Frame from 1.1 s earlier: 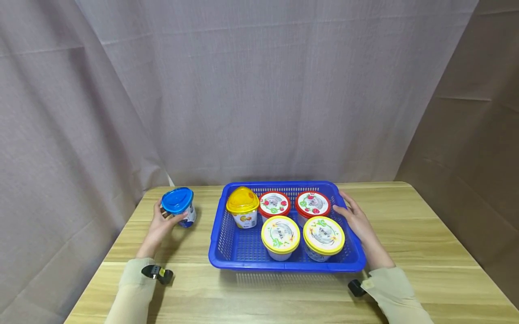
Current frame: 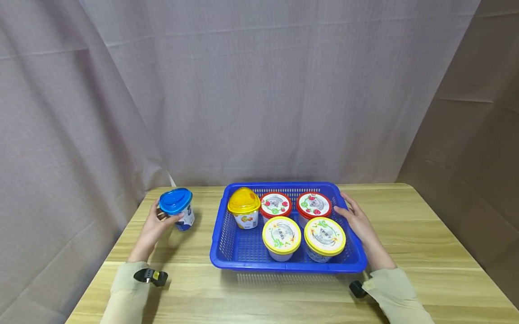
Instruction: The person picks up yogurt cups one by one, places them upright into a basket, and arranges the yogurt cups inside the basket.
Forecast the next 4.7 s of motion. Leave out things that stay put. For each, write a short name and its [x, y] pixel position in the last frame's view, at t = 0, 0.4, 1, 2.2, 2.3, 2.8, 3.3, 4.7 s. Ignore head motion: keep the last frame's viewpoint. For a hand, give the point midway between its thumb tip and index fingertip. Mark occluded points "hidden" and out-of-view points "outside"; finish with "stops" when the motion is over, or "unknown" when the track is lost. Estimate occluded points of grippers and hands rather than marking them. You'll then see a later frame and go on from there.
yogurt cup with blue lid: [178, 207] [181, 196] [193, 193] [229, 216] [230, 218] [232, 225] [233, 228] [239, 237]
left hand: [180, 205] [184, 193] [196, 191] [230, 213] [231, 215] [234, 221] [234, 225] [241, 234]

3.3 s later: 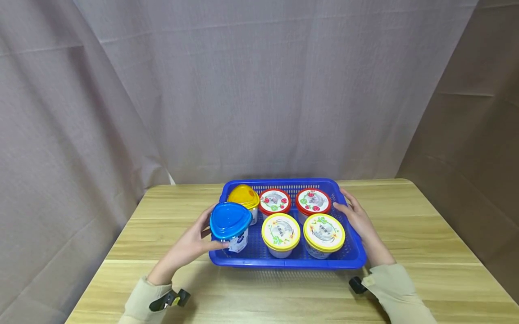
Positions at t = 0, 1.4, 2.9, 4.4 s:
yogurt cup with blue lid: [232, 226] [238, 235] stops
left hand: [233, 222] [240, 231] [243, 233] [238, 231]

